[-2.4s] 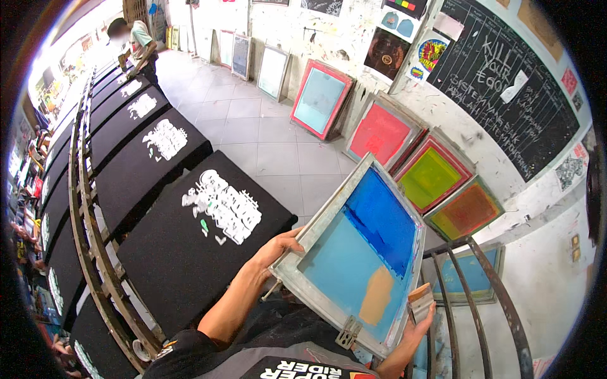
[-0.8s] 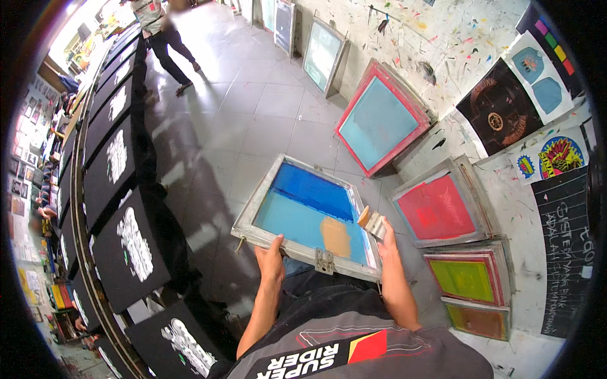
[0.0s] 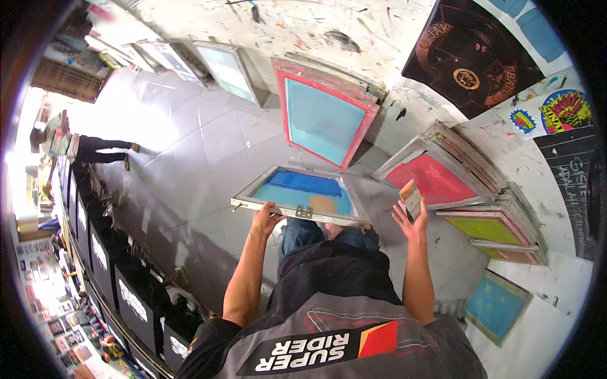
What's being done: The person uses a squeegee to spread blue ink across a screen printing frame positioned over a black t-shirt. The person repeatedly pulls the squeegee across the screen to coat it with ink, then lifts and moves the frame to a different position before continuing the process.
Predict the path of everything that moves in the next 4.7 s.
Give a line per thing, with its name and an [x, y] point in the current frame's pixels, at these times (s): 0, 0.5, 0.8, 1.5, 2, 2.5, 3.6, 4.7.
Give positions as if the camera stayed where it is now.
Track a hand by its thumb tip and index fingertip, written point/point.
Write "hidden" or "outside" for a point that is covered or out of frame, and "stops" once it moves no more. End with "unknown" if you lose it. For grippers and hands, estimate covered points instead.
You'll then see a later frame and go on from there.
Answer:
screen printing frame with blue ink: [302, 195] [308, 159] [313, 136] [328, 119] [327, 122] hidden hidden hidden
small wooden squeegee: [411, 199] [408, 224] [393, 219] [361, 246] [368, 272] [382, 338] outside outside
left hand: [274, 202]/[277, 203] [281, 149]/[285, 154] [292, 116]/[296, 124] [317, 94]/[317, 87] [336, 120]/[331, 125] [378, 326]/[374, 321] outside outside
right hand: [424, 199]/[408, 198] [421, 227]/[407, 221] [407, 220]/[395, 215] [370, 254]/[364, 246] [373, 287]/[374, 270] [374, 349]/[380, 334] [335, 320]/[337, 314] outside/[301, 378]

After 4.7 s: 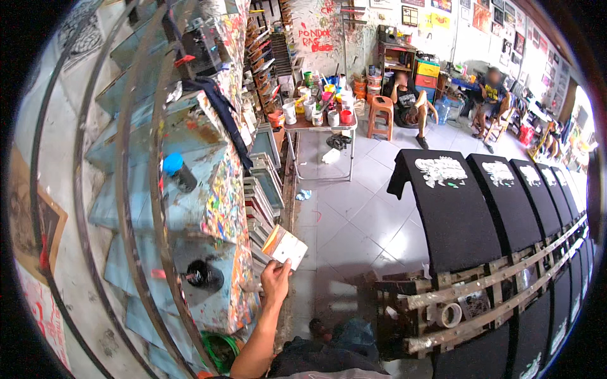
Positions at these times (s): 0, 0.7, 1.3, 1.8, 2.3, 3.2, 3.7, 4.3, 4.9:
small wooden squeegee: [285, 247] [281, 109] [268, 36] [261, 19] [253, 22] hidden hidden hidden hidden
left hand: [288, 261]/[287, 260] [282, 116]/[277, 118] [265, 41]/[259, 39] [258, 23]/[254, 21] [249, 25]/[246, 23] [305, 34]/[302, 33] [390, 60]/[388, 59] [453, 96]/[452, 97] [491, 134]/[489, 136]
right hand: [382, 333]/[384, 333] [377, 243]/[379, 247] [364, 208]/[367, 212] [367, 176]/[369, 182] [377, 173]/[380, 176] [389, 161]/[391, 169] [437, 151]/[437, 159] [440, 193]/[435, 198] [465, 188]/[460, 190]

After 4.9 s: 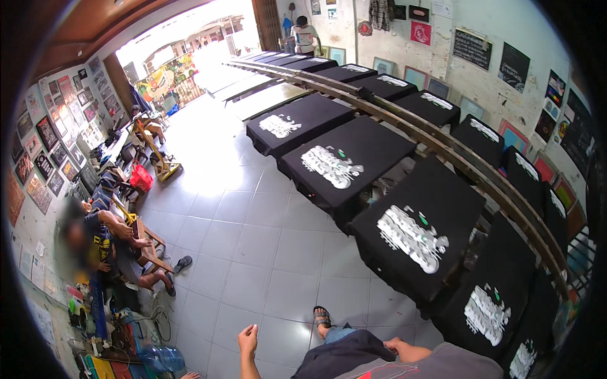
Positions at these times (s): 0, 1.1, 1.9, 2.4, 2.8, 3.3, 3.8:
left hand: [257, 329]/[254, 330] [193, 229]/[200, 241] [197, 152]/[194, 160] [167, 127]/[168, 130] [160, 106]/[162, 106] [186, 148]/[185, 151] [177, 153]/[177, 156]
right hand: [381, 344]/[388, 350] [328, 239]/[334, 246] [265, 221]/[268, 229] [249, 163]/[253, 169] [236, 156]/[239, 161] [233, 146]/[236, 151] [201, 105]/[202, 109]

